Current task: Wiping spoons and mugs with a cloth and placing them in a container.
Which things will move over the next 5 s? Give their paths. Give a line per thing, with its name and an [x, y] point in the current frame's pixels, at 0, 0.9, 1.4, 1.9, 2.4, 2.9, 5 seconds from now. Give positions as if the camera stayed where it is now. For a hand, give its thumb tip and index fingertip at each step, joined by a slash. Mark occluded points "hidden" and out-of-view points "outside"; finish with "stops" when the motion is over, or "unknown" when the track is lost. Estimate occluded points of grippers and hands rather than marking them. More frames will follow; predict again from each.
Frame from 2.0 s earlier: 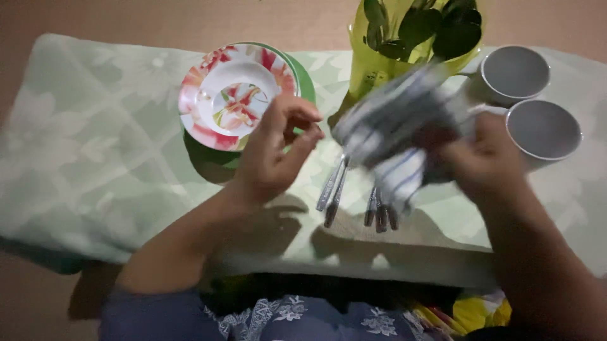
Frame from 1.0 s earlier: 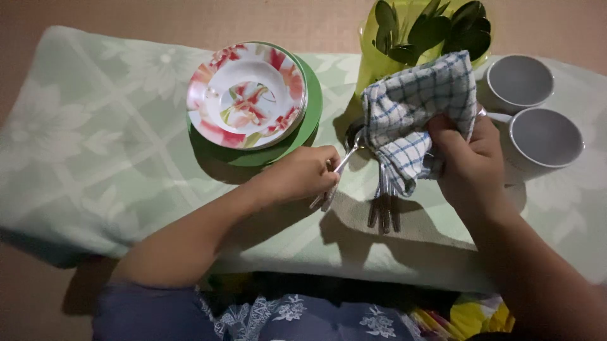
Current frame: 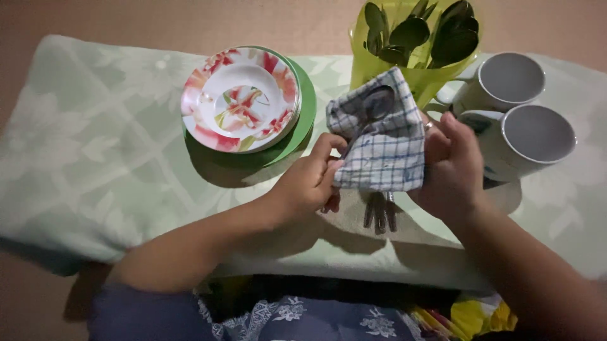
blue checked white cloth: [379, 137] [390, 141] [378, 154] [393, 144] [397, 139] [361, 173] [355, 189]
metal spoon: [357, 135] [365, 154] [369, 163] [370, 161] [372, 158] [373, 155] hidden
left hand: [341, 164]/[344, 151] [352, 202]/[362, 175] [351, 200]/[357, 192] [357, 192]/[369, 198] [359, 194]/[354, 211] [349, 208]/[355, 208] unknown
right hand: [429, 119]/[394, 104] [401, 143]/[396, 132] [390, 148]/[381, 139] [413, 132]/[400, 129] [413, 133]/[409, 119] [378, 169]/[370, 159] [366, 197]/[357, 168]

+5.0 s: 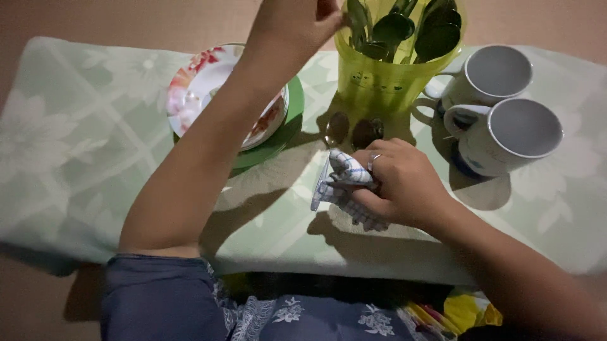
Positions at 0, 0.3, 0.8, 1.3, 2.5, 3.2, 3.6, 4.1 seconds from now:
blue checked white cloth: [349, 185] [370, 151] [413, 117] [428, 106] [405, 128] [406, 136] [373, 150] [399, 134]
metal spoon: [328, 159] [328, 159] [330, 159] [311, 149] [359, 164] [362, 169] [361, 153] [358, 167]
right hand: [360, 192]/[350, 164] [381, 159]/[375, 139] [437, 100]/[421, 88] [457, 91]/[437, 75] [393, 137]/[391, 121] [396, 131]/[401, 111] [381, 137]/[372, 139] [398, 125]/[398, 115]

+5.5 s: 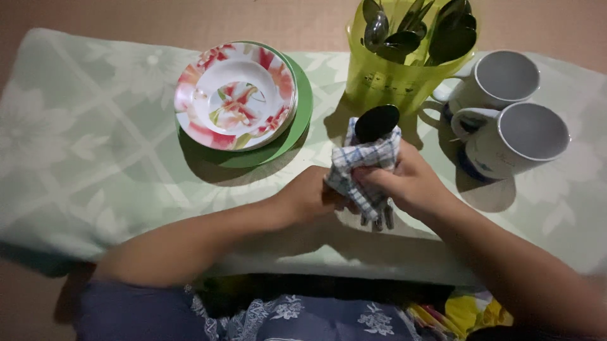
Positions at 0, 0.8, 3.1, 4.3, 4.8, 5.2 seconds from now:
blue checked white cloth: [365, 169] [353, 182] [457, 109] [453, 103] [448, 105] [446, 109]
metal spoon: [362, 150] [332, 145] hidden hidden hidden hidden
metal spoon: hidden hidden [372, 171] [350, 163] [339, 165] [337, 157]
left hand: [344, 203]/[353, 200] [300, 121]/[297, 119] unknown
right hand: [365, 176]/[357, 155] [361, 193]/[342, 171] [454, 132]/[450, 97] [459, 116]/[463, 94] [453, 117]/[452, 100] [451, 119]/[453, 89]

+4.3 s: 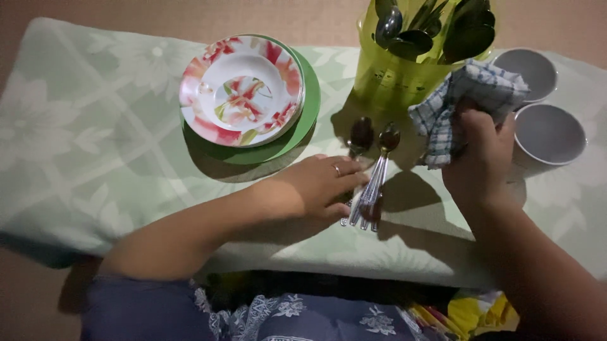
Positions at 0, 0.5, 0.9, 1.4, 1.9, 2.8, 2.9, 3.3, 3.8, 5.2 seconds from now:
blue checked white cloth: [462, 102] [457, 104] [455, 108] [422, 112] [393, 140] [397, 137] [392, 140] [429, 124] [398, 143] [436, 118]
metal spoon: [355, 161] [343, 163] [342, 155] [364, 140] [369, 155] [371, 155] [368, 158] [377, 165] [372, 167] [375, 162]
left hand: [346, 214]/[368, 178] [350, 183]/[333, 169] [335, 169]/[325, 159] [359, 177]/[355, 164] [364, 192]/[373, 183] [363, 186]/[372, 177] [364, 189]/[375, 178] [365, 192]/[370, 188] [366, 195]/[372, 186] [359, 183]/[363, 186]
right hand: [467, 116]/[472, 93] [462, 116]/[461, 98] [460, 118]/[462, 87] [455, 104]/[424, 90] [388, 143]/[376, 127] [404, 141]/[381, 126] [390, 148]/[378, 132] [407, 136]/[403, 118] [391, 141]/[388, 129] [409, 126]/[419, 111]

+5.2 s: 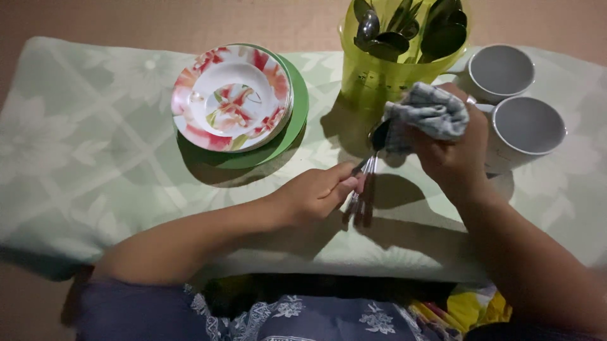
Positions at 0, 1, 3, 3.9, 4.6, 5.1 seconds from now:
blue checked white cloth: [425, 116] [379, 156] [438, 103] [447, 96] [434, 103] [430, 100]
metal spoon: [367, 161] [354, 137] hidden hidden hidden hidden
small metal teaspoon: hidden hidden hidden [337, 154] [328, 159] [323, 153]
left hand: [353, 183]/[358, 186] [339, 174]/[338, 180] unknown
right hand: [399, 124]/[408, 110] [366, 167]/[359, 153] [428, 104]/[435, 82] [435, 99]/[444, 78] [421, 105]/[421, 86] [424, 104]/[425, 84]

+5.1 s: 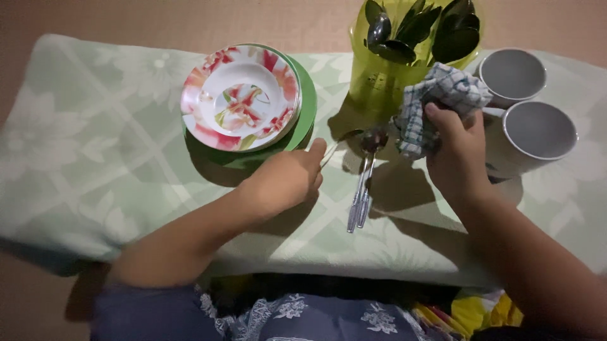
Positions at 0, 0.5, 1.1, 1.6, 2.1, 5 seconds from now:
blue checked white cloth: [438, 104] [402, 112] [397, 131] [390, 137] [413, 132] [359, 157]
small metal teaspoon: [329, 154] [363, 109] [371, 171] [365, 175] [372, 167] hidden
left hand: [320, 175]/[314, 157] [338, 144]/[357, 139] [365, 196]/[374, 199] [362, 191]/[364, 197] [362, 191]/[368, 195] unknown
right hand: [432, 108]/[434, 88] [431, 106]/[409, 93] [393, 138]/[386, 120] [386, 141]/[379, 127] [410, 130]/[407, 120] [363, 176]/[368, 155]

